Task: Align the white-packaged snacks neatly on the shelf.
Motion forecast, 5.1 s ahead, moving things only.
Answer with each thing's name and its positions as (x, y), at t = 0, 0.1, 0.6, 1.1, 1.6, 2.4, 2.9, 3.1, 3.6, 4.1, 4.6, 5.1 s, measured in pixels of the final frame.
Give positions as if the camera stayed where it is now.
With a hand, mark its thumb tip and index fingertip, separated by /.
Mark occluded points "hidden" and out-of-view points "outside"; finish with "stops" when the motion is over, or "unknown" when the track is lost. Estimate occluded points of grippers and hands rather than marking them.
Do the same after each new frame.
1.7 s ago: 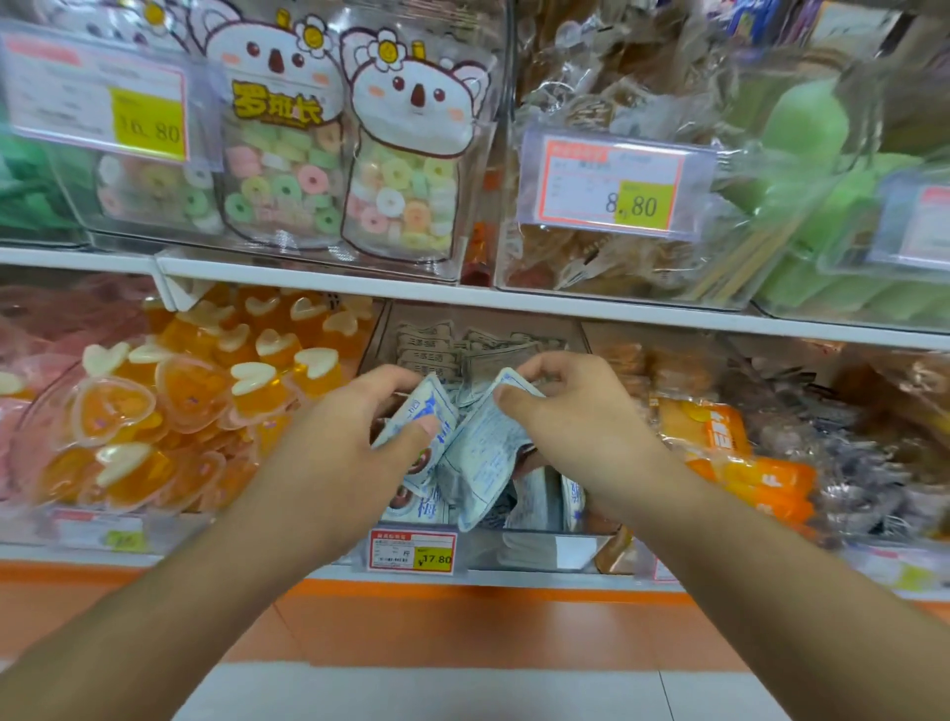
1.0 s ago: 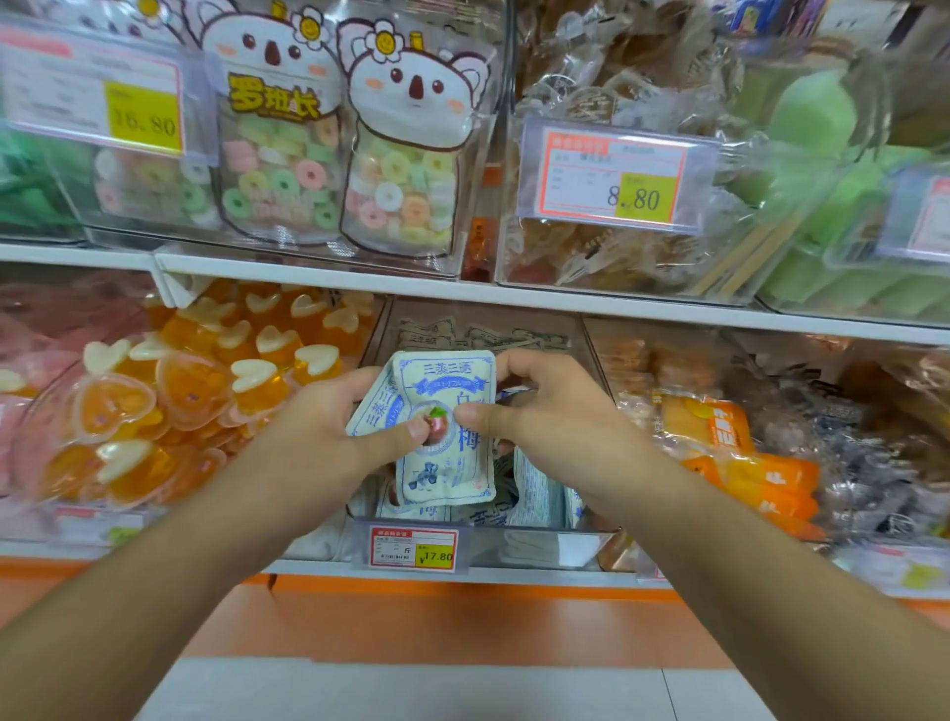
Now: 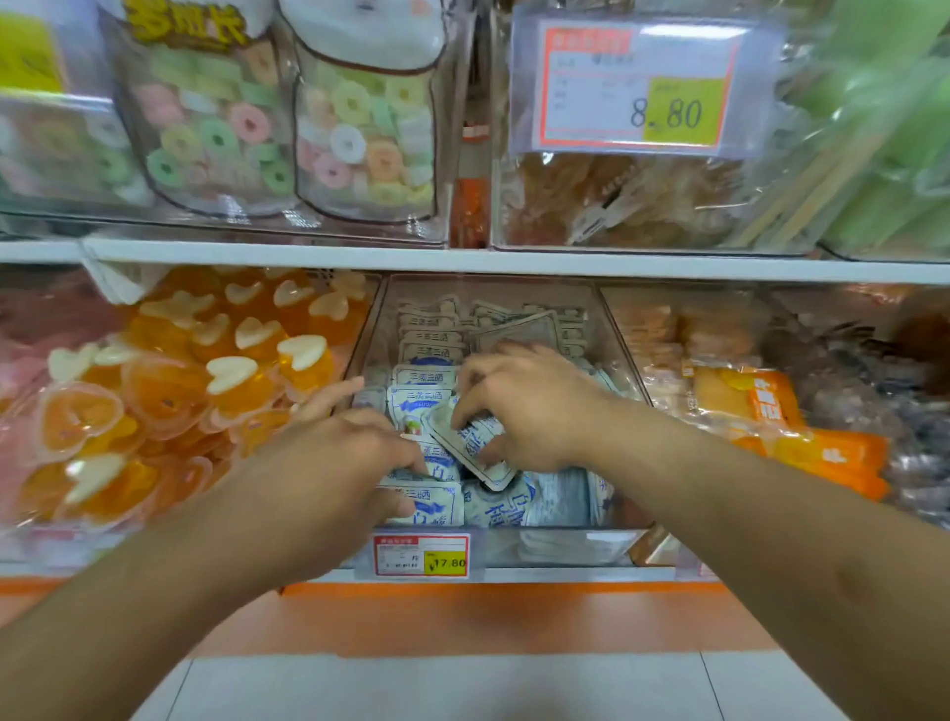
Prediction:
white and blue plum snack packet: (426, 462) (429, 466) (418, 467) (416, 472) (418, 453) (414, 459) (421, 452) (432, 410) hidden hidden hidden hidden
white and blue plum snack packet: (420, 502) (420, 506) (417, 508) (416, 508) (425, 496) (419, 499) (423, 492) (421, 470) (440, 473) (432, 486) (425, 500) (425, 500)
white and blue plum snack packet: (472, 442) (476, 433) (470, 454) (491, 474) (498, 461) (511, 440) (511, 440) (511, 440) (507, 424) (537, 410) hidden hidden
white and blue plum snack packet: hidden hidden hidden hidden hidden hidden (560, 475) (560, 475) (560, 475) (590, 480) (549, 435) (503, 448)
left hand: (432, 499)/(441, 462) (416, 514)/(433, 482) (403, 519)/(417, 477) (396, 527)/(410, 480) (421, 473)/(425, 416) (413, 480)/(422, 428) (416, 472)/(417, 441) (391, 451)/(398, 433) (402, 476)/(440, 427) (504, 457)/(522, 413) (507, 422)/(536, 416) (507, 472)/(523, 449)
right hand: (474, 456)/(444, 421) (495, 436)/(466, 415) (450, 460)/(406, 422) (438, 438)/(422, 444) (438, 423)/(426, 434) (444, 411)/(430, 358) (427, 412)/(435, 398) (430, 368)/(446, 362) (506, 413)/(487, 381) (595, 448)/(582, 440) (577, 403)/(589, 419) (573, 436)/(546, 380)

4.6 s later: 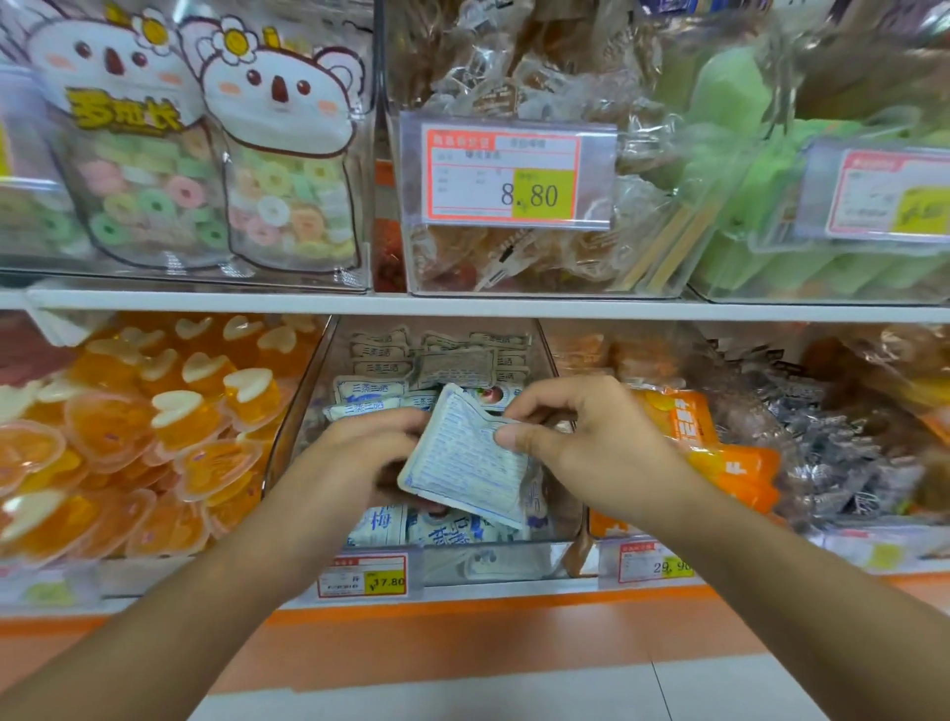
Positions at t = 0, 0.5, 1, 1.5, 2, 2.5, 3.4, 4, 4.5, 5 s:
white and blue plum snack packet: (468, 458) (419, 471) (361, 446) (353, 456) (355, 453) (364, 424) (401, 434) (412, 457) (432, 428) (403, 438)
white and blue plum snack packet: (450, 529) (450, 529) (450, 529) (458, 516) (455, 517) (465, 474) (494, 434) (465, 479) (470, 465) (472, 458)
left hand: (437, 446)/(464, 440) (426, 492)/(443, 471) (402, 461)/(388, 420) (393, 467)/(382, 424) (394, 465)/(383, 420) (392, 436)/(384, 397) (404, 474)/(422, 418) (438, 408)/(447, 418) (449, 458)/(457, 425) (398, 421)/(415, 394)
right hand: (500, 427)/(510, 442) (494, 457)/(468, 407) (466, 506)/(432, 505) (479, 519)/(435, 486) (466, 533)/(466, 498) (486, 460)/(477, 429) (531, 408)/(529, 407) (477, 429)/(473, 424) (484, 421)/(490, 407) (497, 404)/(499, 406)

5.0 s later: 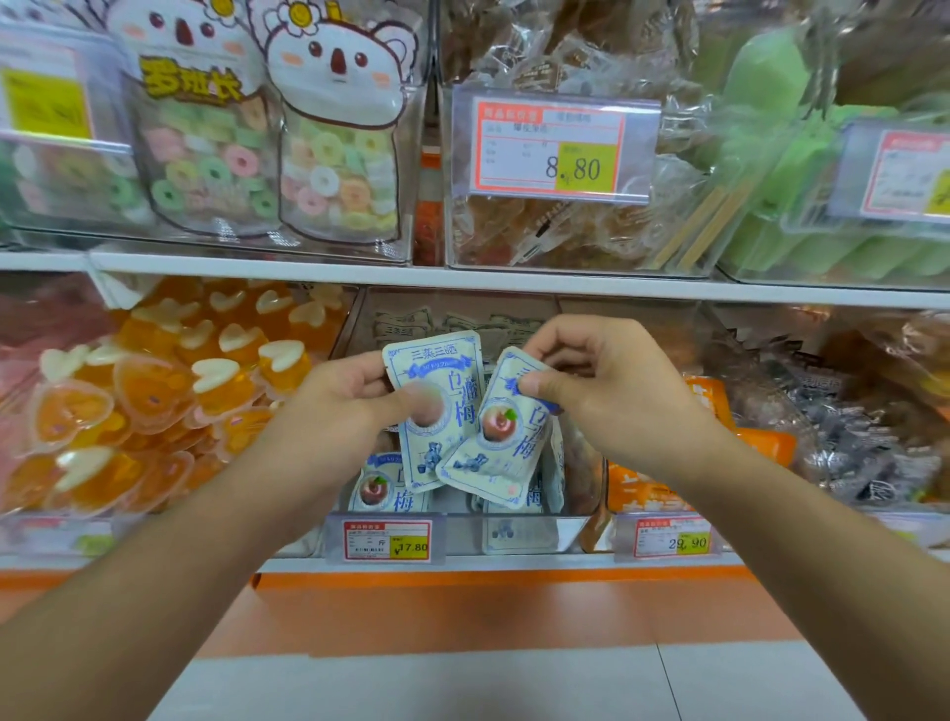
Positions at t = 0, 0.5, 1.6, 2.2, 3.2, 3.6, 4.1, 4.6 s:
white and blue plum snack packet: (435, 407) (458, 427) (448, 441) hidden (459, 453) (463, 445) (457, 457) hidden
white and blue plum snack packet: (502, 427) (508, 444) (446, 475) (444, 479) (451, 491) (453, 485) (445, 492) (443, 491)
white and blue plum snack packet: hidden hidden (459, 348) (481, 389) (454, 426) (459, 423) (454, 434) hidden
white and blue plum snack packet: (484, 365) (484, 365) (484, 365) (484, 365) (484, 365) (444, 365) (459, 392) (485, 373)
left hand: (427, 393)/(443, 368) (463, 442)/(475, 399) (445, 448)/(453, 429) (458, 387)/(440, 354) (434, 460)/(443, 458) (448, 423)/(452, 379) (430, 425)/(442, 411) (464, 409)/(451, 370)
right hand: (523, 379)/(527, 381) (498, 396)/(503, 378) (465, 380)/(459, 319) (493, 399)/(489, 382) (501, 379)/(471, 368) (458, 380)/(435, 359) (476, 376)/(476, 373) (544, 362)/(557, 372)

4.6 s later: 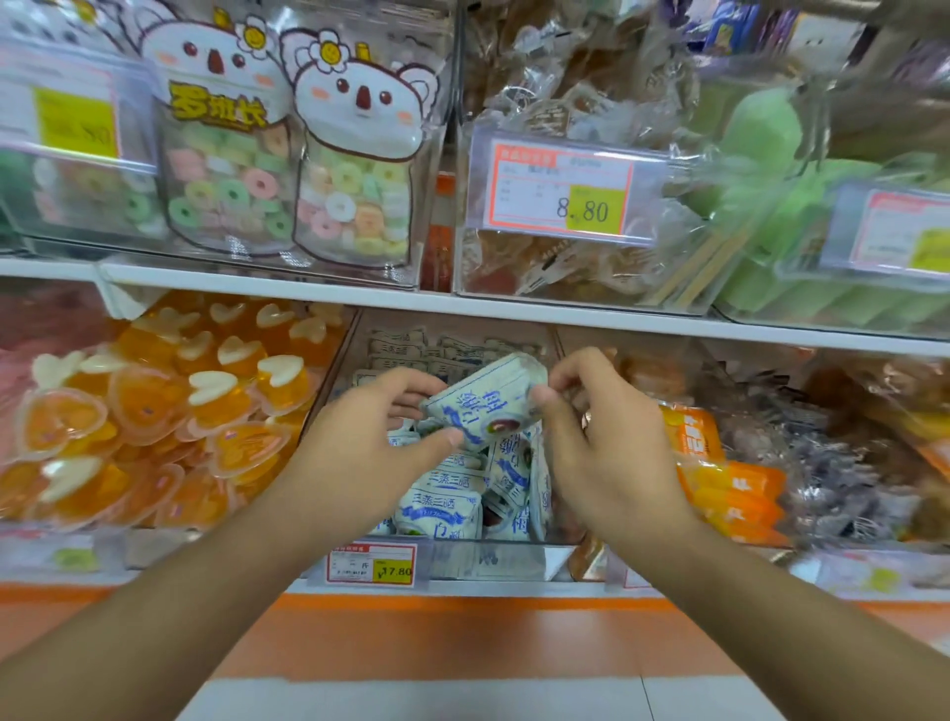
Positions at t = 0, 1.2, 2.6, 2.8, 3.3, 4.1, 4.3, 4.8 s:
white and blue plum snack packet: (487, 400) (453, 454) hidden hidden hidden hidden hidden hidden
white and blue plum snack packet: hidden (514, 446) (543, 424) (533, 437) (643, 443) (594, 441) (591, 436) (608, 437)
white and blue plum snack packet: hidden (549, 502) (549, 502) (549, 498) (551, 489) (525, 419) (536, 413) (535, 390)
left hand: (461, 432)/(451, 393) (427, 499)/(452, 474) (517, 411)/(509, 384) (534, 442)/(535, 406) (566, 460)/(514, 477) (506, 378)/(522, 383) (547, 421)/(548, 385) (531, 394)/(530, 380)
right hand: (542, 389)/(555, 400) (571, 449)/(556, 423) (560, 430)/(589, 432) (548, 465)/(556, 405) (643, 433)/(652, 403) (611, 419)/(616, 402) (610, 410)/(614, 395) (612, 428)/(626, 401)

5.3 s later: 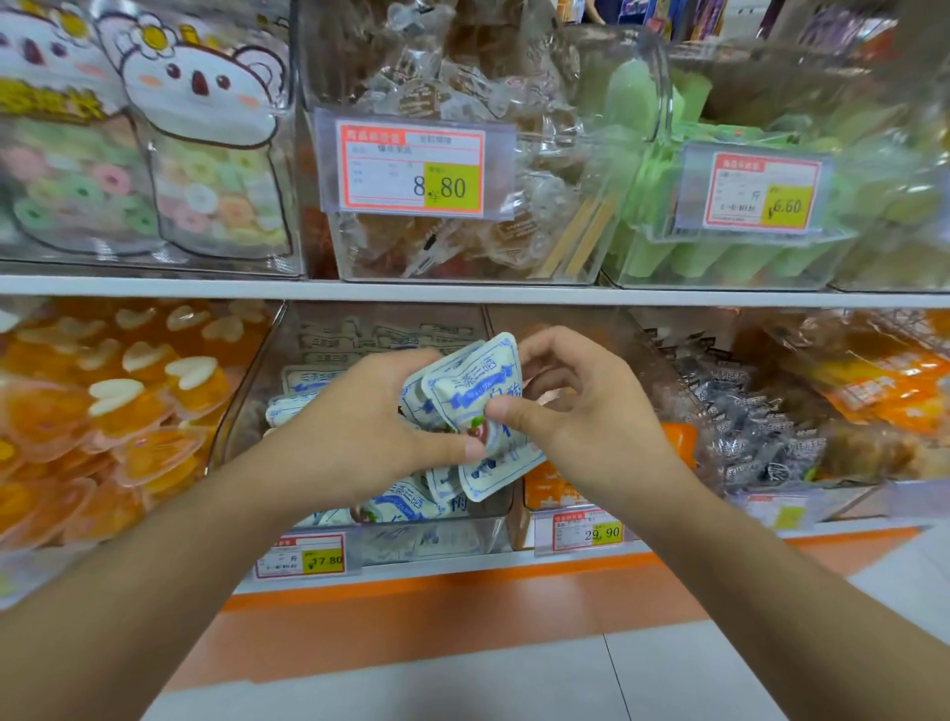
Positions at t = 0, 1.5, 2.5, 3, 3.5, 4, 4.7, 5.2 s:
white and blue plum snack packet: (487, 413) (560, 405) (492, 416) (568, 407) (585, 397) (577, 399) (551, 404) (514, 406)
white and blue plum snack packet: (439, 394) (508, 389) (470, 359) (518, 383) (536, 379) (529, 378) (495, 391) (457, 395)
white and blue plum snack packet: hidden (437, 397) (455, 398) (508, 434) (521, 430) (512, 431) hidden hidden
white and blue plum snack packet: (393, 504) (393, 504) (393, 504) (393, 504) (393, 504) (393, 504) (434, 500) (372, 477)
left hand: (490, 450)/(483, 410) (433, 378)/(417, 361) (498, 401)/(487, 356) (457, 400)/(466, 415) (424, 433)/(418, 420) (462, 473)/(435, 434) (455, 490)/(456, 450) (375, 468)/(362, 448)
right hand: (487, 407)/(510, 368) (562, 403)/(564, 366) (510, 404)/(526, 378) (584, 388)/(584, 372) (603, 384)/(598, 370) (590, 385)/(597, 367) (562, 394)/(572, 365) (524, 397)/(537, 361)

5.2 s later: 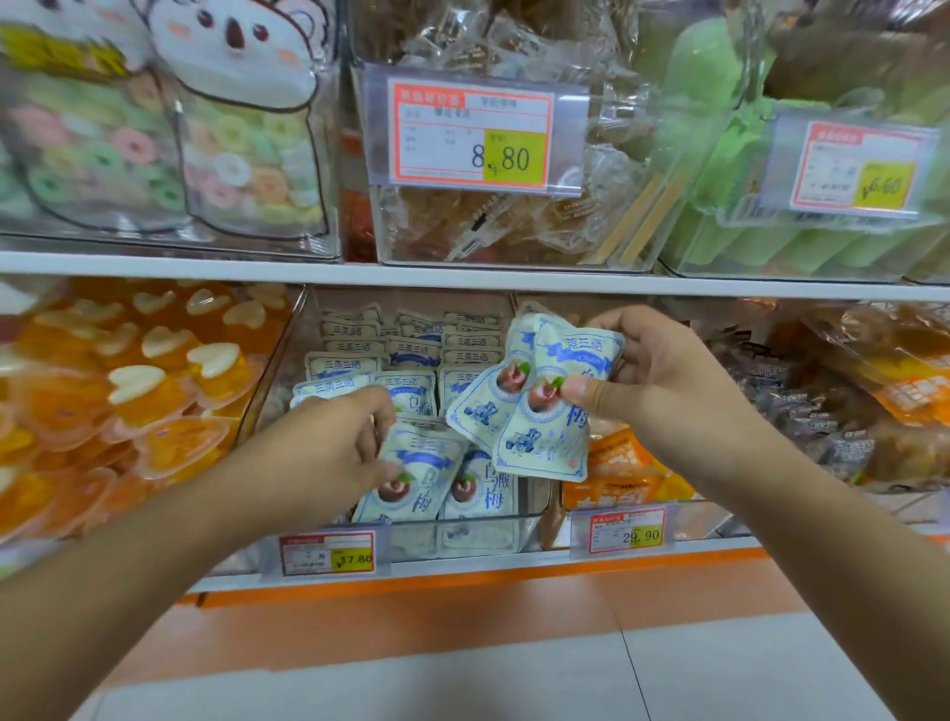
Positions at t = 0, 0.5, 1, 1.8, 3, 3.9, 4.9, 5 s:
white and blue plum snack packet: (557, 401) (496, 450) (483, 490) hidden (491, 499) stops
white and blue plum snack packet: (499, 389) (449, 430) (454, 455) hidden (442, 460) stops
white and blue plum snack packet: hidden hidden (490, 422) hidden hidden (482, 448) stops
white and blue plum snack packet: (408, 476) (357, 478) (365, 478) (351, 482) (346, 487) (345, 489) (350, 472) (352, 473)
white and blue plum snack packet: (405, 392) (405, 392) (405, 392) (405, 392) (405, 392) (405, 392) (409, 366) (408, 394)
left hand: (405, 463)/(391, 442) (358, 461)/(378, 410) (380, 457)/(377, 409) (354, 467)/(389, 423) (369, 498)/(391, 452) (363, 485)/(389, 434) (394, 476)/(408, 419) (394, 477)/(408, 419)
right hand: (566, 392)/(581, 354) (483, 438)/(500, 385) (472, 491)/(502, 468) (403, 476)/(401, 442) (404, 449)/(396, 439) (406, 434)/(401, 431) (421, 363)/(443, 361) (408, 396)/(432, 380)

